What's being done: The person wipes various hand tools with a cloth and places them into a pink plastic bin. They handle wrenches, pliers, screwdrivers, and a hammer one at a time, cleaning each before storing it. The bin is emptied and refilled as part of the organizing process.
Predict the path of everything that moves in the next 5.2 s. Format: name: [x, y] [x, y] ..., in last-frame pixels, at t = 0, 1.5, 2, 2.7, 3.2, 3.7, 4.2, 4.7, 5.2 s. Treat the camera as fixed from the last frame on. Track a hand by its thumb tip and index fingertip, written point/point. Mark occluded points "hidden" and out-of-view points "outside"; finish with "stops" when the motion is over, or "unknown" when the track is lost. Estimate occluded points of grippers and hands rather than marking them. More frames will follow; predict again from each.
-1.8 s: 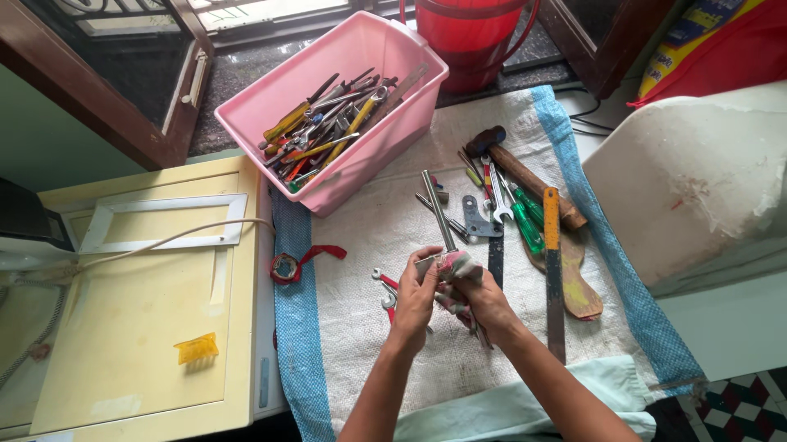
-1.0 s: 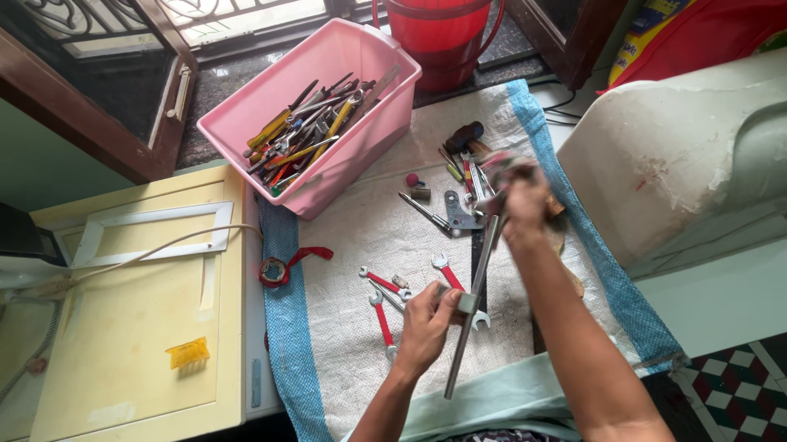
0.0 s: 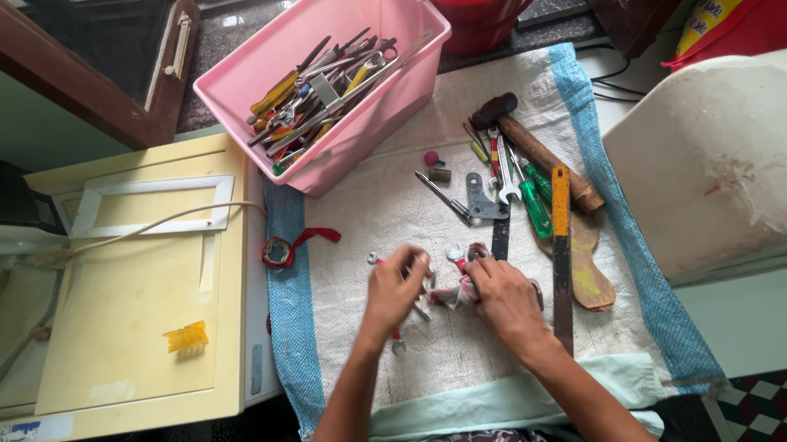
pink striped cloth: [461, 289] [463, 302] [475, 280] [463, 294] [459, 272] [508, 245] [489, 270] [419, 328] [434, 319]
large red-handled wrench: [465, 268] [466, 289] [298, 74] hidden hidden hidden hidden hidden hidden
small red-handled wrench: [379, 263] [379, 263] [379, 263] [389, 267] [458, 268] [452, 280] hidden hidden hidden
medium red-handled wrench: [396, 331] [396, 331] [396, 331] [396, 331] [396, 331] [396, 331] [396, 331] [385, 322] [381, 344]
left hand: [426, 255]/[429, 259] [463, 309]/[484, 335] [316, 76]/[284, 77] [371, 268]/[367, 272] [460, 297]/[465, 278] [450, 300]/[448, 298] [353, 193]/[343, 202] [404, 319]/[382, 317] [421, 307]/[418, 307]
right hand: [471, 285]/[466, 258] [468, 297]/[458, 267] [472, 275]/[479, 251] [459, 305]/[472, 248] [462, 280]/[458, 258] [516, 233]/[501, 230] [490, 255]/[488, 249] [427, 317]/[419, 290] [447, 323]/[441, 304]

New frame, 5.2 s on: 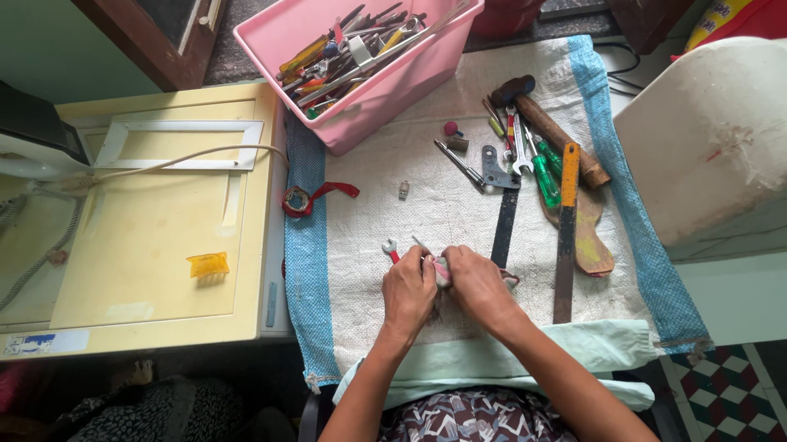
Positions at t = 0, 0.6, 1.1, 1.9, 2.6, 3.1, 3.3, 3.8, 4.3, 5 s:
pink striped cloth: [440, 273] [468, 282] [468, 286] [441, 262] [470, 249] [435, 242] [448, 232] [475, 207] [465, 209] [477, 230]
medium red-handled wrench: [396, 262] [396, 262] [396, 262] [426, 284] [433, 258] [451, 236] [439, 251] [437, 243] [350, 55] [331, 77]
thin steel pick: [423, 248] [451, 237] hidden hidden hidden hidden hidden hidden hidden hidden
silver open-end wrench: [519, 144] [519, 144] [519, 144] [519, 144] [519, 144] [519, 144] [519, 144] [519, 144] [519, 144] [494, 133]
steel socket rod: [460, 163] [460, 163] [460, 163] [460, 163] [460, 163] [460, 163] [460, 163] [460, 163] [460, 163] [445, 149]
left hand: [430, 256]/[427, 258] [443, 224]/[455, 228] [361, 37]/[361, 34] [424, 287]/[430, 300] [422, 284]/[418, 280] [436, 284]/[428, 264] [445, 285]/[436, 258] [422, 270]/[422, 258] [356, 54]/[341, 42] [479, 160]/[483, 159]
right hand: [452, 276]/[448, 258] [475, 253]/[460, 268] [465, 269]/[460, 266] [448, 285]/[438, 256] [465, 225]/[456, 210] [461, 241]/[440, 222] [459, 240]/[444, 244] [491, 214]/[479, 199] [485, 230]/[473, 211] [478, 228]/[478, 218]

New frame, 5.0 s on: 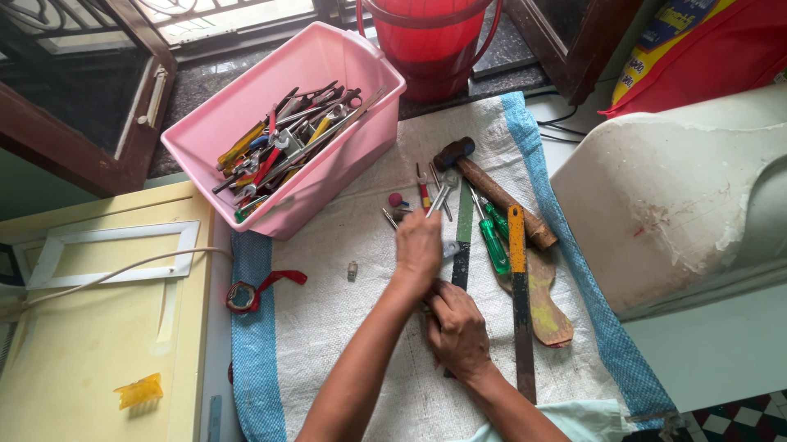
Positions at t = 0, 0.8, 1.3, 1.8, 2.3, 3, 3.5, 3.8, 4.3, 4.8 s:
pink striped cloth: [429, 307] [383, 304] [387, 320] [378, 289] [374, 297] [406, 270] [401, 261] [402, 256] [415, 306] [393, 238]
silver open-end wrench: [439, 200] [378, 315] [380, 300] [352, 292] [356, 260] [340, 262] [339, 213] [302, 119] hidden hidden
steel socket rod: [392, 220] [364, 320] stops
flat angled metal bracket: [449, 248] [410, 277] stops
short dark needle file: hidden [407, 185] [407, 185] [407, 185] [407, 185] [407, 185] [407, 185] [407, 185] [422, 175] [391, 208]
left hand: [428, 228]/[432, 226] [367, 350]/[364, 331] [365, 349]/[360, 334] [323, 307]/[316, 288] [315, 288]/[307, 267] [326, 287]/[314, 280] [328, 250]/[322, 251] [298, 142]/[304, 150] [412, 194]/[407, 186] [431, 202]/[433, 202]
right hand: [430, 306]/[429, 294] [397, 319]/[383, 305] [378, 328]/[365, 316] [396, 301]/[384, 285] [320, 287]/[310, 270] [417, 253]/[407, 240] [413, 256]/[404, 241] [411, 256]/[403, 241] [407, 254]/[408, 240] [400, 260]/[413, 240]

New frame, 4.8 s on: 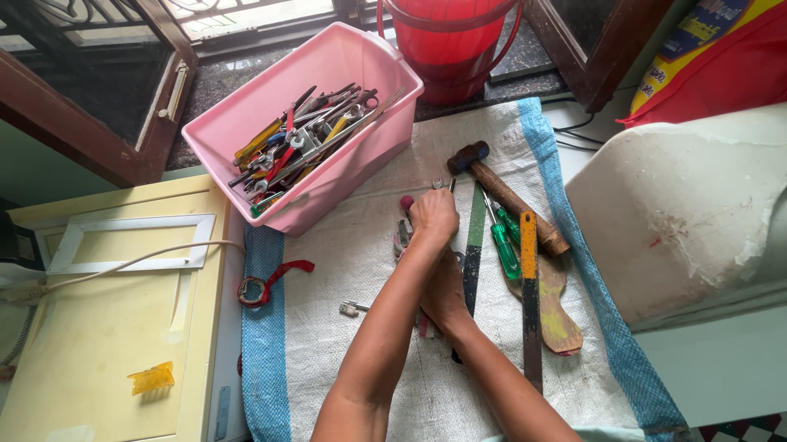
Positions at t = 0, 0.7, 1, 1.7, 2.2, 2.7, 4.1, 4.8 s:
pink striped cloth: [405, 239] [422, 279] [333, 275] [426, 271] [441, 286] [451, 278] [608, 273] [482, 295]
orange and black saw blade: [531, 303] [531, 303] [531, 303] [531, 303] [531, 303] hidden [471, 305] [407, 272]
slim silver rod: [451, 187] [348, 252] [342, 249] [351, 270] [385, 251] hidden hidden hidden
short dark needle file: [404, 210] [353, 260] [360, 256] [375, 245] [386, 238] [380, 238] hidden [376, 299]
left hand: [443, 205]/[445, 206] [343, 281]/[333, 279] [332, 295]/[327, 292] [337, 291]/[335, 287] [375, 261]/[364, 259] [378, 263]/[372, 268] [478, 355]/[482, 333] [374, 317]/[376, 303]
right hand: [411, 261]/[424, 243] [433, 254]/[423, 246] [361, 274]/[341, 270] [427, 244]/[411, 237] [449, 275]/[435, 266] [471, 264]/[465, 242] [644, 258]/[644, 256] [434, 290]/[426, 263]

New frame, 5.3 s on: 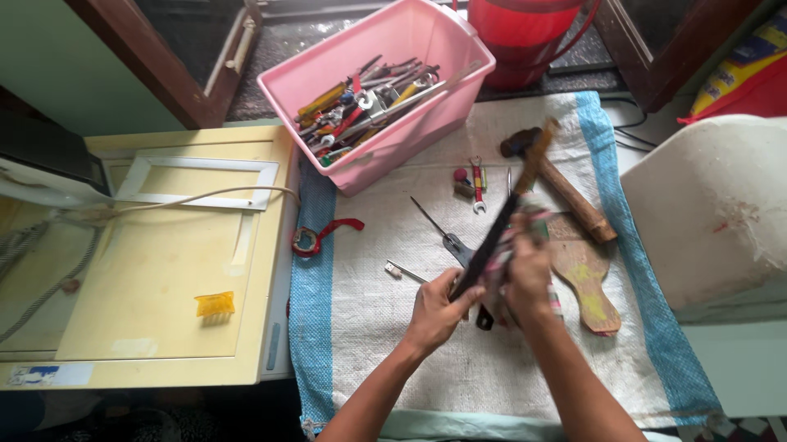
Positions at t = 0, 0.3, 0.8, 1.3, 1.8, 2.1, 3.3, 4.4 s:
pink striped cloth: [510, 260] [518, 280] [520, 277] [523, 276] [518, 251] [507, 277] [526, 247] [539, 193]
orange and black saw blade: [502, 215] [443, 129] [391, 85] [384, 93] stops
long green screwdriver: [509, 187] [509, 187] [509, 187] [509, 187] [548, 183] [520, 207] [489, 254] [515, 254]
small red and yellow wrench: [477, 184] [477, 184] [477, 184] [477, 184] [501, 184] [488, 216] [475, 243] [499, 253]
left hand: [484, 289]/[475, 291] [414, 207]/[413, 209] [408, 107]/[407, 100] [470, 203]/[476, 185] [495, 211]/[482, 204] [476, 238]/[476, 232] [477, 261]/[475, 248] [501, 288]/[488, 259]
right hand: [522, 217]/[510, 226] [543, 227]/[533, 227] [542, 231]/[540, 223] [539, 229]/[539, 229] [509, 240]/[541, 218] [508, 244]/[506, 237] [520, 261]/[516, 251] [547, 211]/[544, 199]

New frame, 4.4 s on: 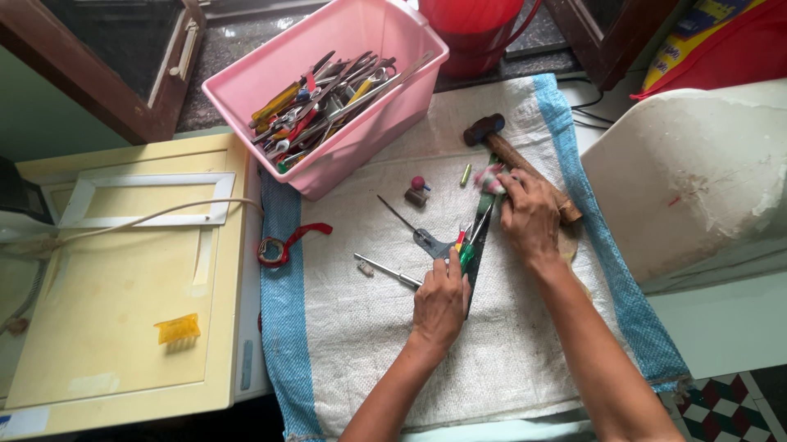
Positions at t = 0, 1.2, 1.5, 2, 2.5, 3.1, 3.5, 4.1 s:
pink striped cloth: [492, 180] [491, 201] [518, 185] [427, 216] [387, 267] [498, 264] [549, 243] [615, 268]
steel socket rod: [389, 271] [389, 271] [389, 271] [378, 274] [382, 260] [442, 251] [437, 258] [437, 258]
green and black saw blade: [477, 246] [477, 246] [477, 246] [477, 246] [477, 246] [474, 257] [440, 209] [555, 208]
wooden-handled hammer: [519, 166] [493, 209] [509, 226] [506, 219] stops
left hand: [466, 278]/[450, 251] [467, 264]/[459, 236] [482, 270]/[471, 241] [394, 275]/[394, 274] [360, 271]/[364, 255] [462, 317]/[466, 299] [419, 235]/[421, 219] [575, 274]/[568, 259]
right hand: [501, 197]/[497, 185] [490, 222]/[511, 197] [524, 191]/[531, 174] [437, 223]/[443, 213] [381, 289]/[387, 257] [499, 287]/[509, 259] [546, 257]/[556, 240] [607, 275]/[627, 266]

